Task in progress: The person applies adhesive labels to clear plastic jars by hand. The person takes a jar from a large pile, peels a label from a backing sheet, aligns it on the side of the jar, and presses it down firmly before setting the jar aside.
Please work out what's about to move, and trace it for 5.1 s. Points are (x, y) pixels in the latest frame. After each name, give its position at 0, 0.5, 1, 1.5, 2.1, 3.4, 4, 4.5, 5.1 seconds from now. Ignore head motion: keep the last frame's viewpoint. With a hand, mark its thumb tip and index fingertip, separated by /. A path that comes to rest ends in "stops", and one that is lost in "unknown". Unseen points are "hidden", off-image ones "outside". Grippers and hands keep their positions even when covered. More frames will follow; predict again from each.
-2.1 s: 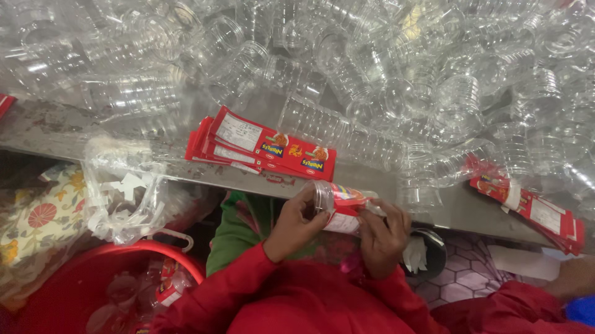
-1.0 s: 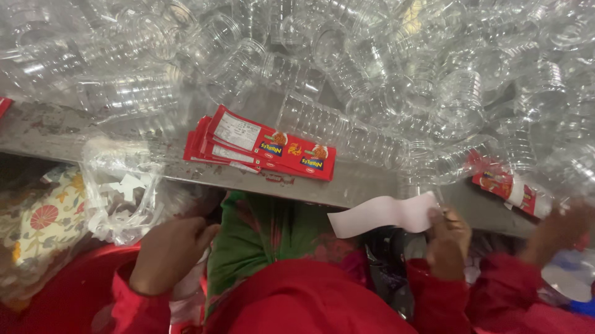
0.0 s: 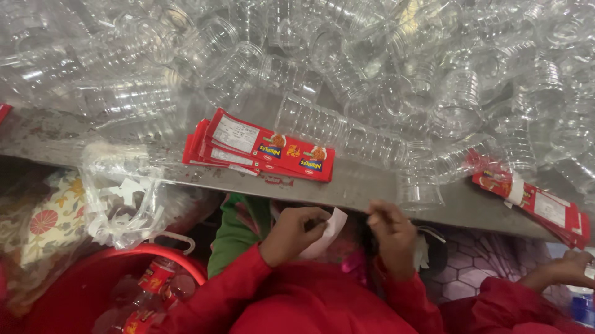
clear plastic jar: (309, 121) (309, 121) (309, 121) (309, 121) (309, 121) (293, 103) (323, 238) (335, 226) (331, 186)
red adhesive label: (324, 234) (321, 219) (310, 209) (340, 234) (322, 231) (437, 225) (333, 243) (335, 220) (331, 191)
left hand: (326, 228)/(329, 220) (319, 222)/(320, 213) (279, 176)/(275, 167) (342, 236)/(341, 222) (322, 226)/(332, 205) (306, 120)/(303, 118) (314, 223)/(319, 214) (320, 201)/(314, 190) (312, 198)/(309, 181)
right hand: (377, 209)/(371, 207) (387, 212)/(382, 209) (335, 260)/(328, 252) (366, 220)/(367, 212) (421, 235)/(420, 234) (447, 221)/(441, 217) (349, 238)/(358, 238) (345, 224)/(348, 204) (357, 228)/(354, 210)

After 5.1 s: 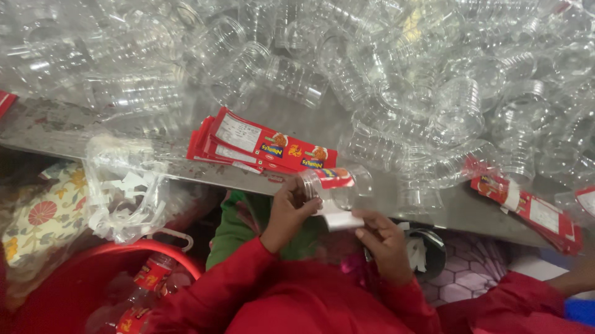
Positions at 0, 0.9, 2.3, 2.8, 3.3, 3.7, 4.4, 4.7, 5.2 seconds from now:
clear plastic jar: (335, 188) (204, 231) hidden hidden hidden hidden hidden hidden hidden
red adhesive label: (274, 146) (274, 146) (348, 239) (339, 236) (347, 225) (333, 212) (351, 238) (344, 223) (393, 272)
left hand: (317, 200)/(314, 183) (236, 229)/(217, 229) (352, 236)/(345, 229) (339, 227)/(342, 219) (336, 219)/(334, 212) (299, 177)/(303, 168) (348, 229)/(357, 219) (338, 220)/(347, 205) (383, 266)/(405, 260)
right hand: (359, 231)/(357, 213) (371, 221)/(376, 204) (366, 227)/(363, 216) (375, 218)/(370, 215) (375, 223)/(371, 224) (352, 251)/(343, 243) (361, 225)/(362, 218) (417, 225)/(413, 222) (411, 249)/(413, 240)

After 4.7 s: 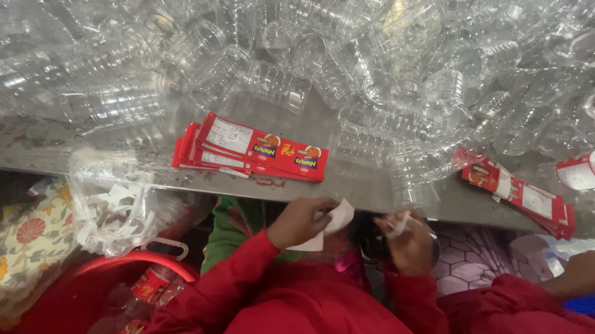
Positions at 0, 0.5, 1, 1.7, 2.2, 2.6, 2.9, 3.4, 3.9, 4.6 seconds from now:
clear plastic jar: (363, 146) (363, 146) (363, 146) (286, 154) (305, 232) (308, 233) (316, 233) (318, 185) (318, 206) hidden
red adhesive label: (327, 225) (383, 270) (439, 234) (416, 227) (336, 246) (315, 232) (318, 230) (319, 193) (321, 205) hidden
left hand: (330, 219)/(338, 204) (377, 262)/(398, 255) (379, 161)/(392, 144) (292, 154)/(271, 139) (306, 227)/(302, 209) (292, 218)/(283, 218) (299, 212)/(301, 192) (278, 185)/(279, 188) (303, 218)/(302, 192) (224, 266)/(218, 232)
right hand: (408, 219)/(404, 216) (405, 243)/(406, 234) (448, 236)/(451, 227) (429, 225)/(425, 219) (355, 237)/(358, 239) (338, 215)/(340, 213) (339, 212)/(339, 202) (336, 217)/(334, 207) (340, 211)/(339, 202) (343, 229)/(346, 210)

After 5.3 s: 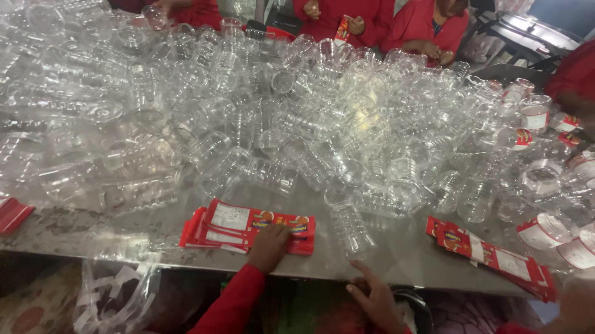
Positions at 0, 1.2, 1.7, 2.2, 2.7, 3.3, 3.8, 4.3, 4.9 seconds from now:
red adhesive label: (259, 225) (208, 215) (315, 301) (320, 292) (317, 284) (306, 273) (289, 267) (320, 290) (327, 290)
left hand: (288, 238)/(290, 232) (241, 246)/(239, 241) (312, 293)/(312, 279) (314, 285)/(313, 277) (319, 281)/(317, 273) (301, 270)/(302, 257) (225, 227)/(232, 228) (321, 283)/(324, 272) (328, 282)/(335, 270)
right hand: (351, 287)/(355, 260) (294, 268)/(303, 225) (324, 280)/(323, 270) (328, 273)/(322, 268) (330, 271)/(324, 253) (353, 262)/(350, 255) (342, 278)/(335, 276) (334, 275)/(332, 264) (342, 277)/(339, 267)

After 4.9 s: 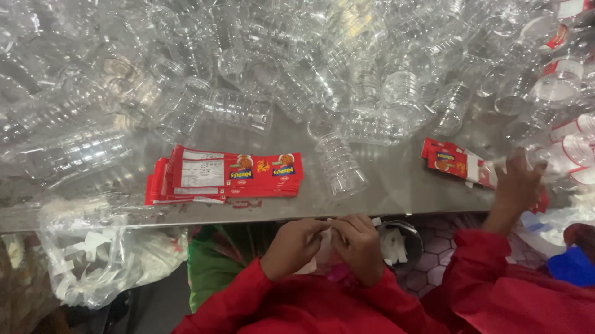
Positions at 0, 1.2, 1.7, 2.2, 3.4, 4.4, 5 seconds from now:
clear plastic jar: (339, 167) (337, 164) (322, 203) (295, 257) (302, 194) (303, 206) (288, 201)
red adhesive label: (321, 250) (414, 243) (393, 239) (310, 261) (295, 188) (306, 203) (290, 204)
red adhesive label: hidden hidden hidden hidden (318, 246) (329, 251) (313, 256)
left hand: (321, 238)/(329, 224) (345, 156)/(332, 135) (323, 184)/(318, 178) (287, 248)/(277, 246) (277, 213)/(273, 199) (296, 231)/(281, 211) (275, 201)/(262, 204)
right hand: (336, 230)/(333, 222) (438, 233)/(434, 225) (404, 225)/(399, 216) (329, 254)/(333, 249) (325, 237)/(323, 215) (331, 226)/(330, 210) (313, 239)/(321, 193)

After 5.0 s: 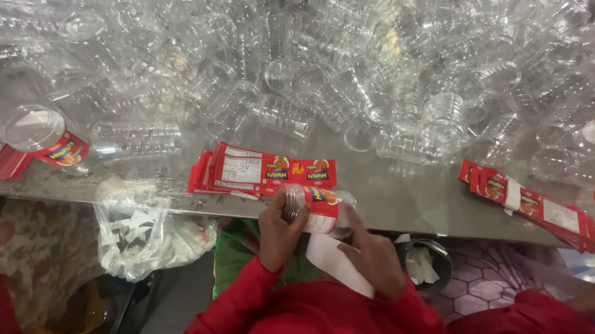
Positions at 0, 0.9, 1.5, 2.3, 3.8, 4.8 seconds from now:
clear plastic jar: (319, 206) (315, 161) stops
red adhesive label: (322, 209) (316, 160) stops
red adhesive label: (338, 263) (326, 224) (345, 260) (316, 235) (328, 248) (444, 230)
left hand: (307, 204)/(294, 206) (317, 195)/(325, 191) (349, 251)/(349, 240) (275, 203)/(272, 192) (327, 243)/(334, 227) (279, 112)/(252, 92)
right hand: (339, 247)/(353, 202) (360, 251)/(367, 230) (365, 246)/(365, 229) (360, 262)/(359, 262) (431, 244)/(424, 244) (444, 236)/(438, 231)

